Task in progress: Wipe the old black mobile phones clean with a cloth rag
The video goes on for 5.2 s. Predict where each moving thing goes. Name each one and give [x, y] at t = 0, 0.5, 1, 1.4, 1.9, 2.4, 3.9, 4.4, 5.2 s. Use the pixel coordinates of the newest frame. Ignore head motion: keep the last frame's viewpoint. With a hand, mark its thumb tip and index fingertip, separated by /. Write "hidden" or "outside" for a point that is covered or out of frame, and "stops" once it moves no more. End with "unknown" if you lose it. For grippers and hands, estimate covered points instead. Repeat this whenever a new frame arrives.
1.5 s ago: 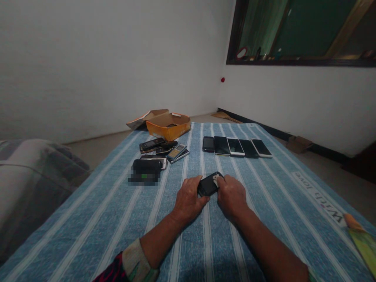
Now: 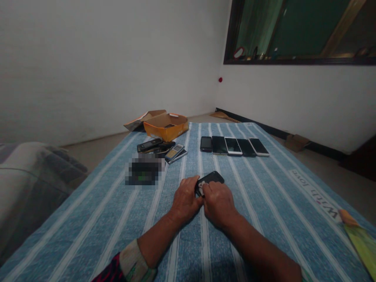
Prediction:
small white cloth rag: [201, 188] [216, 179] [201, 185] [200, 185] [205, 179] [213, 176] [200, 193] [200, 193] [199, 188]
right hand: [208, 193]/[206, 191] [219, 184]/[218, 183] [201, 188]/[199, 186] [200, 188]/[199, 187] [207, 181]/[206, 180] [215, 176]/[213, 175] [206, 197]/[204, 197] [202, 195]/[201, 197] [200, 191]/[198, 190]

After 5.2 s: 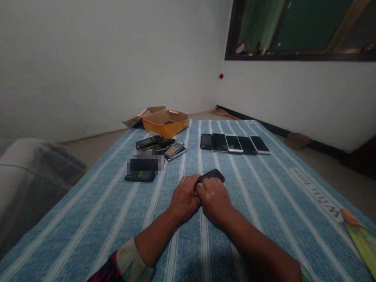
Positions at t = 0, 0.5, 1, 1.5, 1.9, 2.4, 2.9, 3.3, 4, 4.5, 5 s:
small white cloth rag: [199, 186] [205, 176] [203, 178] [201, 180] [204, 184] [200, 190] [206, 178] [204, 178] [206, 185] [200, 183] [199, 193]
right hand: [200, 189]/[197, 188] [210, 178]/[208, 177] [201, 183]/[199, 179] [205, 182]/[203, 180] [209, 187]/[208, 187] [205, 192]/[204, 194] [212, 183]/[207, 177] [209, 182]/[205, 178] [208, 190]/[207, 191] [202, 190]/[197, 189] [203, 193]/[200, 197]

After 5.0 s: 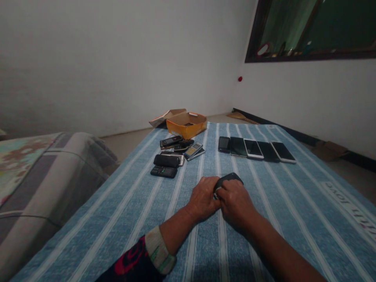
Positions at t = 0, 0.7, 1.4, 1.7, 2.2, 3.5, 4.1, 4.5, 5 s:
small white cloth rag: [217, 193] [232, 178] [223, 176] [230, 176] [230, 184] [220, 179] [221, 179] [224, 180] [229, 178]
right hand: [221, 194]/[217, 196] [236, 182]/[232, 183] [225, 180]/[220, 178] [233, 180]/[230, 180] [233, 187]/[230, 187] [221, 184]/[217, 182] [223, 183]/[219, 181] [227, 182]/[223, 182] [231, 183]/[227, 182]

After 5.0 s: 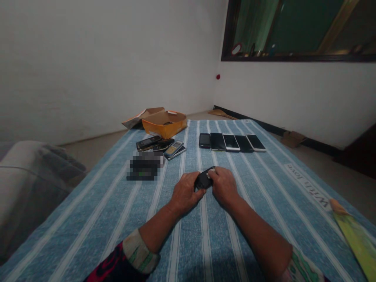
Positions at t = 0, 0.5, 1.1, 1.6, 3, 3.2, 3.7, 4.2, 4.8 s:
small white cloth rag: [209, 174] [201, 180] [207, 179] [200, 183] [203, 185] [211, 180] [207, 183] [215, 177] [216, 175]
right hand: [212, 178]/[208, 177] [202, 187]/[196, 183] [211, 182]/[207, 181] [202, 188]/[197, 187] [204, 189]/[203, 190] [212, 182]/[210, 185] [207, 186]/[206, 188] [216, 178]/[214, 182] [218, 177]/[215, 180]

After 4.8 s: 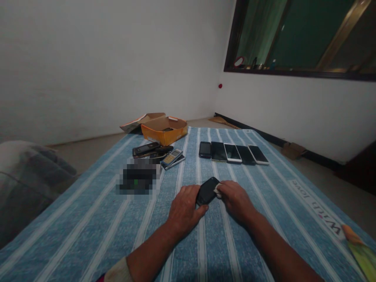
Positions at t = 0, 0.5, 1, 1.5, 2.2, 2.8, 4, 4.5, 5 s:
black mobile phone: [207, 190] [206, 191] [211, 193] [212, 193] [213, 199] [213, 205] [208, 207] [209, 206] [204, 190]
small white cloth rag: [217, 190] [218, 187] [219, 184] [218, 187] [218, 189] [215, 190] [202, 200] [208, 201] [214, 186]
left hand: [202, 205]/[202, 192] [200, 205]/[202, 184] [200, 204]/[207, 183] [200, 201]/[209, 182] [206, 201]/[202, 189] [203, 208]/[203, 184] [201, 200]/[202, 203] [202, 195]/[202, 197] [194, 185]/[193, 185]
right hand: [220, 193]/[216, 196] [222, 190]/[215, 190] [226, 186]/[215, 180] [225, 189]/[214, 186] [224, 190]/[215, 186] [215, 191]/[211, 184] [209, 200]/[198, 197] [214, 201]/[209, 203] [224, 189]/[215, 184]

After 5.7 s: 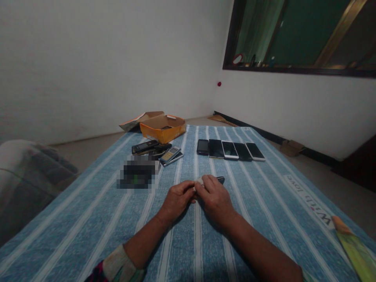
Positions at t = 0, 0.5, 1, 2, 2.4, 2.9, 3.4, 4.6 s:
black mobile phone: [209, 183] [206, 186] [206, 185] [209, 185] [206, 184] hidden hidden [202, 188]
small white cloth rag: [200, 184] [210, 182] [215, 179] [224, 177] [222, 177] [200, 188] [201, 186] [209, 181]
left hand: [198, 189]/[200, 188] [195, 189]/[199, 189] [195, 189]/[198, 189] [196, 191]/[200, 190] [197, 195]/[202, 194] [201, 193]/[206, 190] [200, 192]/[202, 196] [201, 193]/[205, 189]
right hand: [198, 191]/[194, 184] [214, 181]/[210, 181] [218, 181]/[211, 179] [223, 183]/[218, 174] [222, 177]/[214, 172] [206, 192]/[193, 181] [201, 187]/[197, 174] [209, 179]/[203, 182]

